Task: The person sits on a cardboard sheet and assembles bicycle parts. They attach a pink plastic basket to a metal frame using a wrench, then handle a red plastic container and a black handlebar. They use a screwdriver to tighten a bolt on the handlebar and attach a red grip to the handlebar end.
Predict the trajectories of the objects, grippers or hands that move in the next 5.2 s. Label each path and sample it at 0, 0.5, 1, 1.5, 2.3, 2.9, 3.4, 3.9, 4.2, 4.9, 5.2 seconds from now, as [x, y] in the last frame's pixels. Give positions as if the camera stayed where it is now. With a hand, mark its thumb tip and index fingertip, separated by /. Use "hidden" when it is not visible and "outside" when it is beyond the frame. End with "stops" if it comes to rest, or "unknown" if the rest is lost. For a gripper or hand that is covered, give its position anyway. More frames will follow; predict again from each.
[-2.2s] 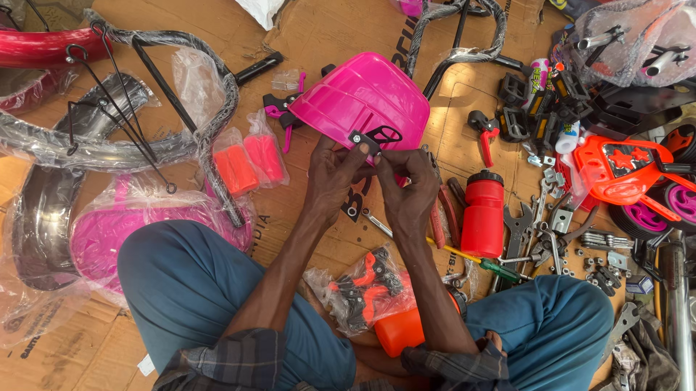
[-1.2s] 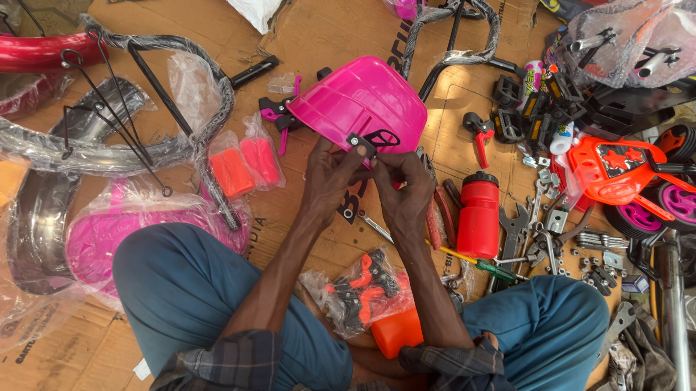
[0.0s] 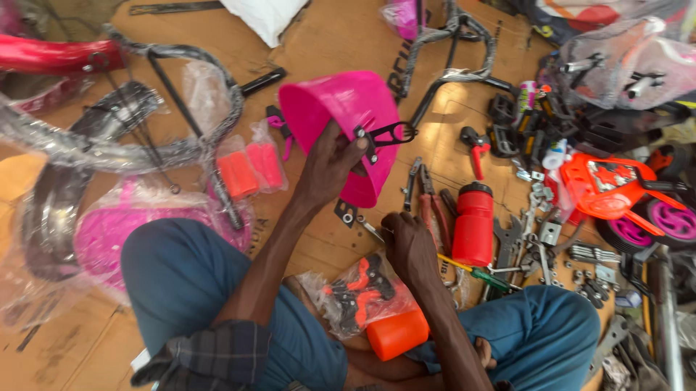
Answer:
pink plastic basket: [343, 125] [361, 116] [369, 113] [372, 117] [368, 116] [369, 114] [368, 113] [371, 116] [370, 112] [364, 130] [387, 129]
silver ring wrench: [372, 229] [410, 218] [403, 178] [357, 207] [417, 168] [421, 175] [369, 206] [422, 169] [402, 191] [431, 186] [429, 179]
left hand: [362, 140]/[361, 126] [358, 148]/[355, 127] [366, 152]/[365, 136] [372, 159]/[368, 146] [370, 157]/[369, 144] [370, 154]/[368, 138] [372, 159]/[367, 148] [372, 158]/[369, 144] [373, 156]/[368, 146] [365, 145]/[368, 136] [383, 161]/[382, 143]
right hand: [384, 228]/[385, 223] [409, 228]/[409, 219] [400, 183]/[400, 176] [375, 191]/[368, 193] [400, 171]/[403, 171] [402, 176]/[402, 174] [378, 187]/[367, 194] [402, 174]/[406, 173] [392, 183]/[388, 195] [415, 187]/[415, 187] [410, 181]/[416, 175]

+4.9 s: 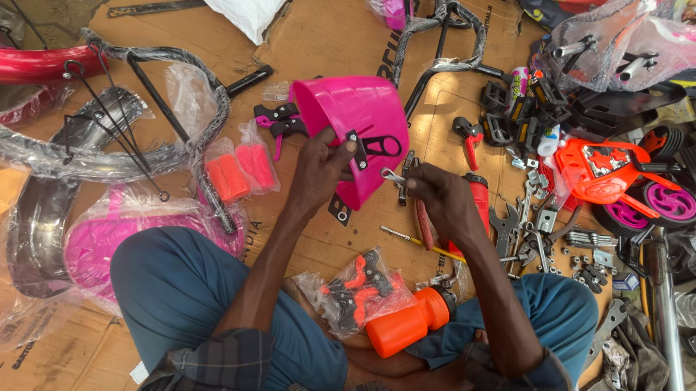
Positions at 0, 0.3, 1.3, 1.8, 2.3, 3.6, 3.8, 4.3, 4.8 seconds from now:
pink plastic basket: [353, 128] [377, 126] [359, 115] [364, 112] [354, 119] [350, 123] [349, 122] [355, 120] [349, 114]
silver ring wrench: [424, 187] [420, 182] [434, 199] [453, 145] [429, 156] [443, 145] [444, 106] [425, 183] [438, 124]
left hand: [355, 143]/[358, 134] [375, 160]/[373, 140] [362, 164]/[368, 141] [376, 168]/[385, 147] [373, 163]/[379, 152] [373, 160]/[373, 153] [368, 161]/[375, 155] [371, 165]/[376, 159] [368, 161]/[375, 148]
right hand: [408, 184]/[408, 183] [403, 178]/[408, 172] [433, 202]/[427, 199] [423, 163]/[409, 156] [400, 160]/[399, 153] [414, 156]/[415, 153] [418, 143]/[403, 137] [407, 172]/[404, 168] [406, 144]/[405, 139]

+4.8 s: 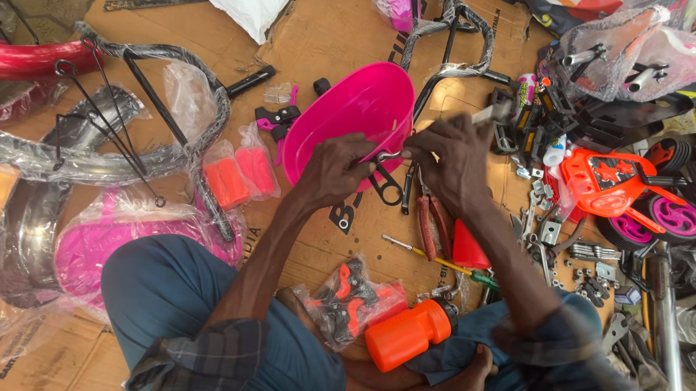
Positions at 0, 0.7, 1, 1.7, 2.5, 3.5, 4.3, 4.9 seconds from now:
pink plastic basket: [350, 122] [349, 120] [344, 121] [343, 119] [344, 114] [358, 124] [357, 104] [336, 103]
silver ring wrench: [440, 134] [445, 118] [439, 125] [427, 159] [434, 126] [405, 174] [411, 149] [376, 190]
left hand: [368, 169]/[376, 156] [376, 164]/[381, 151] [367, 171]/[368, 162] [366, 162]/[362, 156] [365, 161]/[365, 155] [359, 132]/[357, 126] [357, 145]/[354, 138] [348, 146]/[341, 145]
right hand: [408, 153]/[406, 148] [413, 156]/[404, 145] [401, 150]/[400, 146] [396, 162]/[394, 156] [393, 145]/[395, 137] [386, 168]/[389, 168] [382, 154]/[385, 153] [369, 173]/[364, 189]

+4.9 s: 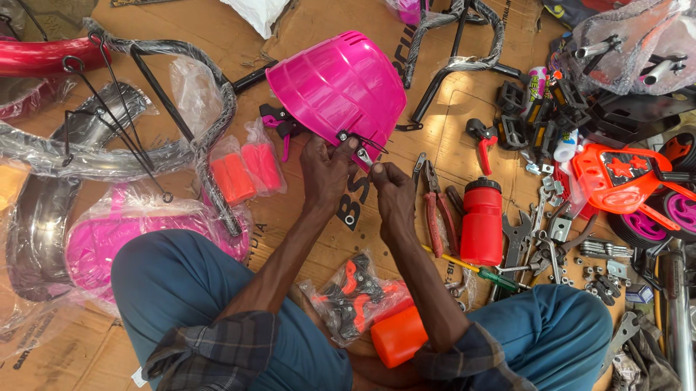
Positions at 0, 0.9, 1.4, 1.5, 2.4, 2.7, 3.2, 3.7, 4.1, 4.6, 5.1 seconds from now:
pink plastic basket: [341, 95] [216, 76] hidden hidden hidden hidden hidden hidden hidden hidden hidden
silver ring wrench: [383, 182] [365, 247] stops
black handlebar in plastic wrap: [474, 63] [474, 63] [474, 63] [474, 63] [474, 63] [474, 63] [472, 53] [557, 21] [420, 124] [413, 130] [378, 113]
black brake lever with red handle: [327, 95] [327, 95] [327, 95] [327, 95] [327, 95] [323, 80] [340, 118] stops
silver stem bolt: hidden hidden hidden hidden hidden hidden hidden hidden [390, 141] [358, 139] [327, 136]
left hand: [354, 138]/[347, 137] [251, 92]/[242, 77] outside outside [251, 151]/[247, 147] [286, 174]/[251, 131] [277, 164]/[254, 130] [280, 145]/[262, 119] [320, 139]/[303, 115] [374, 137]/[360, 129] [305, 121]/[314, 120]
right hand: [375, 165]/[370, 182] [407, 197]/[405, 193] [402, 202]/[397, 190] [400, 201]/[395, 191] [387, 184]/[400, 185] [332, 93]/[338, 67] [426, 93]/[456, 79] [527, 85]/[541, 96] [515, 184]/[489, 178] [495, 167]/[489, 197] [495, 172]/[437, 164]

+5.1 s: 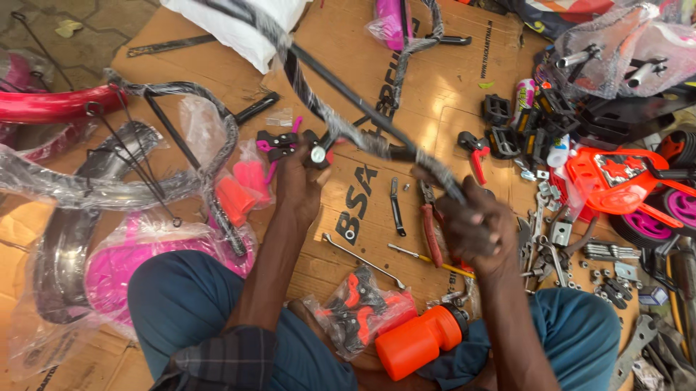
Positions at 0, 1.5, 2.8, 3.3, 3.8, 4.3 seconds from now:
black handlebar in plastic wrap: [353, 130] [357, 175] [357, 174] [355, 173] [355, 171] [352, 168]
silver stem bolt: [318, 155] [361, 184] stops
left hand: [300, 143]/[308, 142] [303, 120]/[325, 116] [301, 125]/[320, 123] stops
right hand: [472, 179]/[418, 175] [363, 191]/[365, 187] [370, 186]/[366, 189] [367, 194]/[373, 188] [366, 192]/[372, 188] [361, 194]/[363, 193]

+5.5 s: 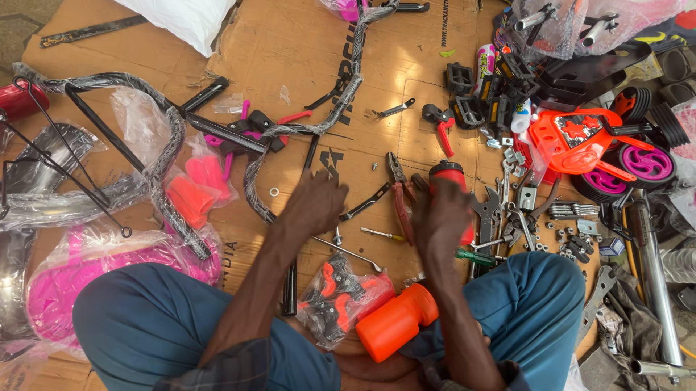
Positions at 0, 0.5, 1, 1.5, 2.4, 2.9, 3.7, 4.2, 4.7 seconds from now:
red plastic water bottle: [451, 198] [434, 174] [332, 170] [312, 169] [310, 171] [310, 168] [385, 172] [364, 157] [319, 161]
black bottle cap: [446, 169] [475, 159] [361, 215] [356, 196] [372, 225] [380, 240] hidden hidden [390, 244]
black plastic ring clamp: hidden hidden hidden hidden [325, 185] [365, 205] hidden hidden [381, 208]
left hand: [343, 210]/[337, 198] [353, 171]/[373, 201] [325, 141]/[314, 141] [299, 135]/[288, 136] [289, 131]/[308, 140] [287, 129]/[304, 137] [403, 198]/[370, 143] [380, 161]/[324, 124] [300, 130]/[293, 133]
right hand: [414, 193]/[430, 184] [417, 189]/[444, 160] [372, 189]/[364, 183] [342, 223]/[355, 190] [343, 219]/[324, 203] [390, 235]/[392, 230] [370, 191]/[359, 178] [381, 177]/[363, 173] [438, 175]/[437, 172]

